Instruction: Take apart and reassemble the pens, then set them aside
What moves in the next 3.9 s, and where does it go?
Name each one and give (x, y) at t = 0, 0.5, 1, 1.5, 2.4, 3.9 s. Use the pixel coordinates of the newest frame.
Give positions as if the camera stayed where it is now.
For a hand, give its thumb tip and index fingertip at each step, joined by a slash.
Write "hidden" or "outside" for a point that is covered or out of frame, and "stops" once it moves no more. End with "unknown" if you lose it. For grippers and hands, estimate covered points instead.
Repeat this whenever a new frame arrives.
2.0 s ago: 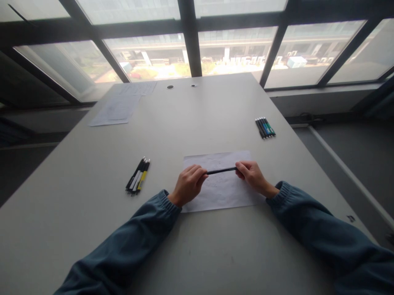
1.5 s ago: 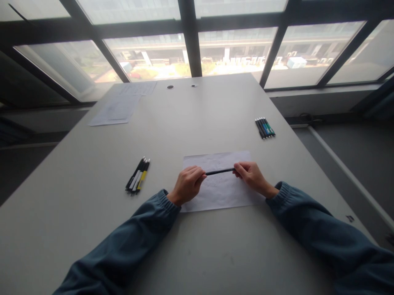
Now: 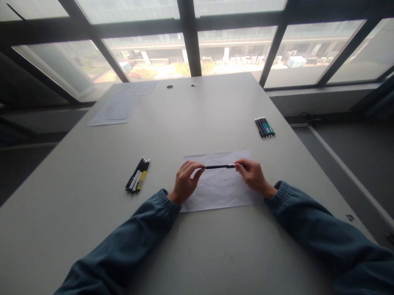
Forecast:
left hand: (203, 170)/(204, 169) (203, 170)/(203, 173) (201, 170)/(199, 179) (204, 174)/(202, 164) (204, 171)/(205, 169) (203, 171)/(202, 174)

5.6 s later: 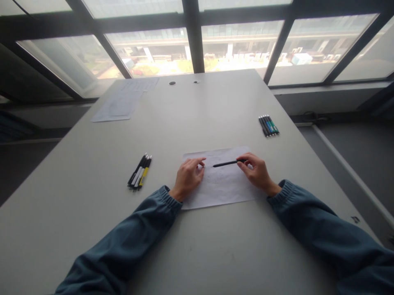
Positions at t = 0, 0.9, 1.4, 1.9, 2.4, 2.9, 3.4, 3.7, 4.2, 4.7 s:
black pen barrel: (229, 163) (233, 163) (237, 155) (233, 159) stops
thin ink refill: hidden (213, 169) (212, 170) (213, 172) (218, 173) (224, 169) (227, 168) stops
left hand: (202, 169)/(207, 160) (208, 171)/(209, 171) (209, 172)/(210, 172) (211, 173)/(212, 173) (214, 177)/(215, 172) (210, 173)/(212, 171) (208, 172)/(209, 173) (209, 172)/(209, 171) (206, 167)/(207, 167) (208, 170)/(209, 168)
right hand: (238, 163)/(237, 161) (243, 162)/(242, 160) (248, 157)/(246, 154) (240, 161)/(237, 158) (226, 173)/(226, 176) (236, 169)/(234, 171) (238, 168)/(235, 169) (238, 169)/(234, 169) (250, 154)/(247, 155) (241, 163)/(238, 164)

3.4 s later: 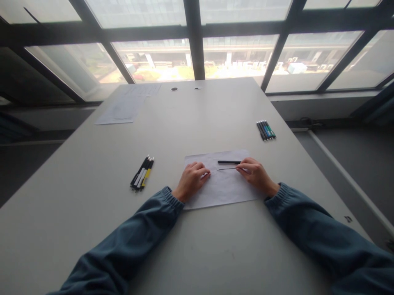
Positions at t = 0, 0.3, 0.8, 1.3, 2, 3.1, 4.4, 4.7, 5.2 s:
right hand: (238, 169)/(235, 171) (237, 171)/(234, 171) (249, 157)/(246, 158) (241, 165)/(238, 166) (236, 171)/(236, 175) (233, 174)/(233, 177) stops

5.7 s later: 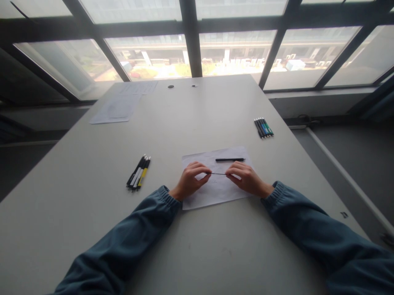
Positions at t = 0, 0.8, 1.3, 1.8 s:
left hand: (211, 175)/(212, 174) (209, 174)/(211, 174) (209, 174)/(210, 173) (205, 170)/(205, 169)
right hand: (228, 177)/(226, 178) (234, 161)/(230, 157) (233, 162)/(231, 161) (239, 157)/(237, 157)

